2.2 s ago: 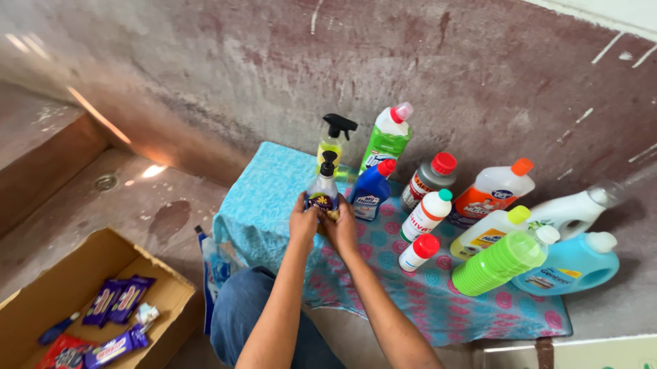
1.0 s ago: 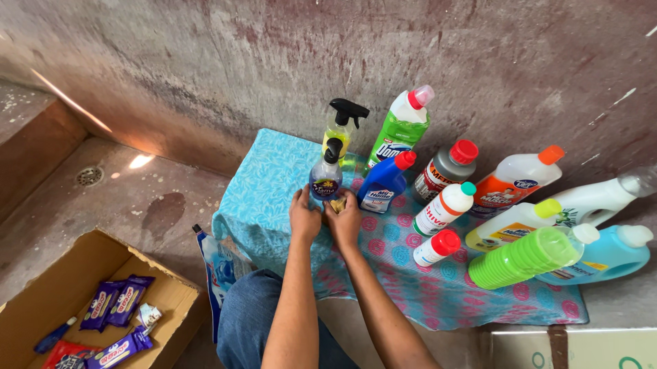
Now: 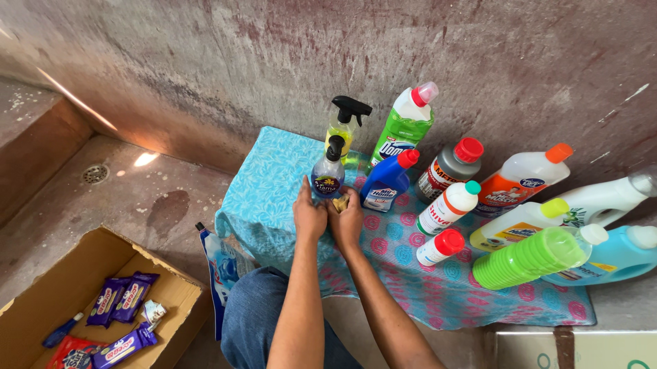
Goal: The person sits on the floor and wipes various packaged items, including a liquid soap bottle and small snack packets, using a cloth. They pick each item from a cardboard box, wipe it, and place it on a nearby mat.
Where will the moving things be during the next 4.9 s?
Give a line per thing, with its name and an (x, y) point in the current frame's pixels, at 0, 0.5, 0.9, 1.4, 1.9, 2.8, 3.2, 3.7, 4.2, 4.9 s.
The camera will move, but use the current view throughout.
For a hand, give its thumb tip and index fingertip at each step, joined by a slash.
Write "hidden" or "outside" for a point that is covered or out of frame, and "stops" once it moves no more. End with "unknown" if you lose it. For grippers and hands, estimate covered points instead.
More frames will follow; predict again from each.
small tan wiping cloth: (340, 203) (352, 175) (342, 167) (339, 176) (335, 219) (333, 221) (341, 255) (325, 272) (137, 325) (127, 360)
left hand: (319, 203)/(303, 175) (336, 202)/(306, 170) (332, 194)/(304, 171) (326, 198)/(304, 171) (309, 204)/(306, 185) (307, 205)/(298, 187) (271, 207)/(249, 205) (254, 205)/(245, 194) (131, 347)/(125, 320) outside/(106, 362)
right hand: (328, 199)/(343, 188) (332, 166)/(355, 153) (333, 152)/(343, 141) (346, 156)/(353, 142) (329, 213)/(328, 199) (327, 218)/(328, 203) (336, 251)/(335, 237) (328, 259)/(325, 247) (136, 336)/(105, 271) outside/(119, 367)

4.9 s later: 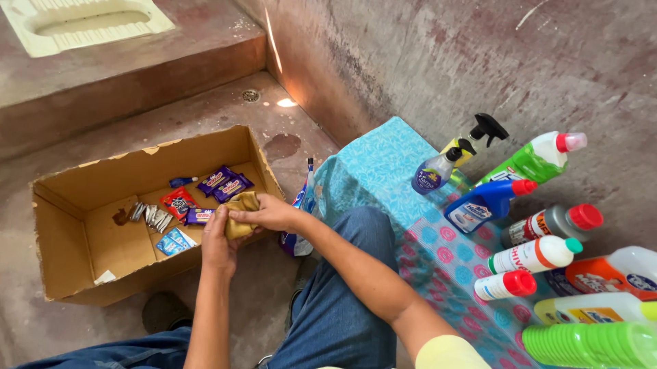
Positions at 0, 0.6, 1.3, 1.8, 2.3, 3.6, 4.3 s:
small tan wiping cloth: (241, 214) (246, 199) (207, 249) (213, 253) (219, 238) (193, 259) (174, 245)
strip of light blue sachets: (176, 243) (176, 243) (176, 243) (176, 243) (176, 243) (185, 265) (163, 247)
open cardboard box: (154, 215) (154, 215) (173, 221) (175, 219) (173, 218) (158, 221) (158, 221)
left hand: (221, 209)/(229, 207) (217, 211)/(221, 207) (164, 251)/(159, 254) (183, 249)/(183, 258) (153, 247)/(158, 251) (179, 265)/(184, 271) (161, 248)/(166, 248)
right hand: (234, 215)/(233, 216) (243, 199)/(242, 191) (219, 249)/(207, 241) (220, 248)/(212, 248) (213, 248)/(218, 241) (183, 267)/(189, 257) (167, 255)/(170, 243)

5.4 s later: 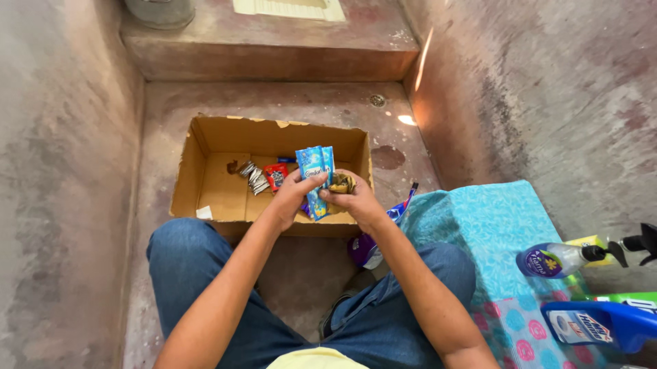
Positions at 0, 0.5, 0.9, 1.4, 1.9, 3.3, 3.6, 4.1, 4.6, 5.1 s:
small tan wiping cloth: (341, 184) (337, 177) (348, 177) (355, 175) (339, 195) (338, 183) (321, 200) (349, 167) (301, 176) (301, 177)
strip of light blue sachets: (315, 177) (307, 166) (304, 162) (297, 170) (295, 167) (318, 169) (297, 175) (299, 178) (284, 162) (279, 163)
left hand: (322, 175)/(327, 172) (310, 159)/(326, 146) (301, 158)/(319, 137) (291, 167)/(313, 151) (280, 157)/(304, 147) (292, 160)/(325, 176) (298, 163)/(308, 153) (306, 180)/(313, 152) (278, 158)/(283, 143) (274, 157)/(279, 140)
right hand: (323, 195)/(325, 179) (319, 182)/(319, 174) (325, 186)/(328, 179) (342, 180)/(342, 170) (324, 198)/(330, 192) (329, 175)/(330, 173) (306, 195)/(308, 195) (344, 174)/(341, 155) (305, 201)/(287, 185) (313, 195)/(297, 183)

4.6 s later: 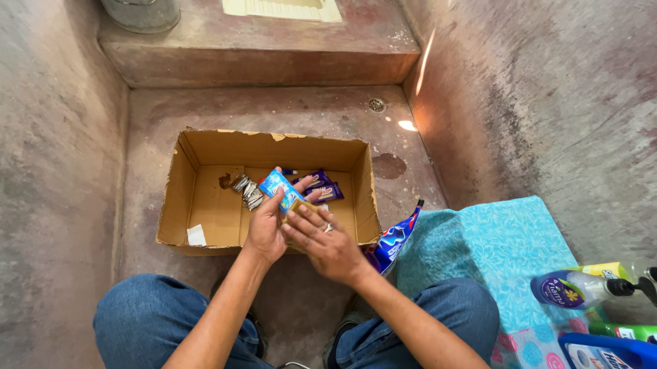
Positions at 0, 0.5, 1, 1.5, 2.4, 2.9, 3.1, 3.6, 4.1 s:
small tan wiping cloth: (304, 210) (303, 211) (305, 209) (302, 214) (325, 222) (315, 250) (324, 216) (308, 223) (340, 235)
strip of light blue sachets: (283, 193) (278, 194) (293, 198) (302, 204) (293, 211) (295, 206) (311, 216) (284, 194) (301, 205)
left hand: (276, 188)/(281, 169) (272, 187)/(277, 166) (267, 182)/(307, 174) (251, 191)/(325, 191) (276, 185)/(297, 172) (246, 185)/(301, 175) (278, 185)/(320, 182) (271, 180)/(279, 160) (291, 186)/(297, 164)
right hand: (309, 237)/(288, 222) (317, 230)/(299, 219) (312, 235)/(297, 220) (317, 234)/(299, 215) (333, 235)/(317, 216) (317, 248)/(302, 232) (327, 223)/(316, 207) (315, 245)/(298, 234) (324, 221)/(320, 219)

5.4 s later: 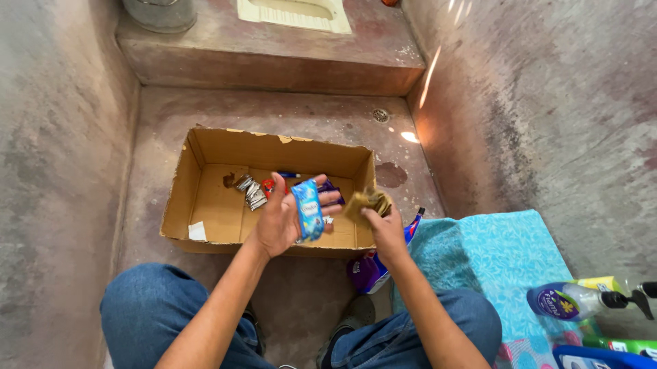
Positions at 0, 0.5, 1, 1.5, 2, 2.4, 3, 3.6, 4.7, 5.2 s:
small tan wiping cloth: (366, 205) (323, 245) (316, 233) (338, 237) (339, 234) (341, 240) (345, 262) (357, 209) (320, 228) (319, 225)
strip of light blue sachets: (308, 210) (309, 214) (303, 202) (286, 188) (304, 201) (316, 214) (291, 214) (311, 205) (294, 197) (291, 195)
left hand: (272, 173)/(325, 177) (265, 186)/(324, 185) (258, 182)/(309, 173) (239, 176)/(277, 159) (255, 180)/(293, 164) (288, 185)/(311, 174) (226, 165)/(274, 163) (274, 179)/(321, 173) (273, 177)/(298, 166) (265, 170)/(295, 156)
right hand: (364, 207)/(365, 191) (326, 250)/(310, 231) (323, 245)/(302, 226) (336, 241)/(328, 224) (340, 231)/(340, 217) (325, 228)/(325, 221) (324, 255)/(330, 251) (355, 216)/(354, 195) (322, 244)/(303, 231) (326, 242)/(309, 236)

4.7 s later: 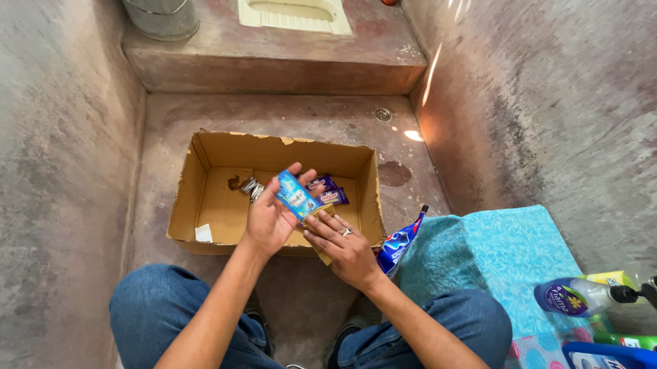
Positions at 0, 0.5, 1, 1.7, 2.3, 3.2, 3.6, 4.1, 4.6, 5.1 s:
small tan wiping cloth: (322, 228) (321, 225) (334, 240) (341, 245) (311, 222) (311, 228) (311, 227) (340, 229) (345, 236) (340, 244)
strip of light blue sachets: (296, 197) (292, 195) (317, 217) (291, 210) (301, 212) (294, 208) (286, 206) (298, 217) (337, 215) (309, 210)
left hand: (275, 178)/(299, 166) (266, 171)/(295, 156) (302, 190)/(326, 180) (271, 176)/(288, 161) (281, 194)/(321, 190) (285, 189)/(312, 183) (266, 184)/(292, 174) (285, 182)/(318, 181) (317, 195)/(311, 175) (303, 193)/(316, 179)
right hand: (325, 243)/(305, 231) (329, 241)/(311, 235) (324, 224)/(322, 208) (333, 228)/(331, 221) (322, 229)/(304, 207) (318, 248)/(296, 235) (317, 246)/(297, 235) (336, 224)/(329, 215) (334, 229)/(344, 204) (334, 231)/(339, 202)

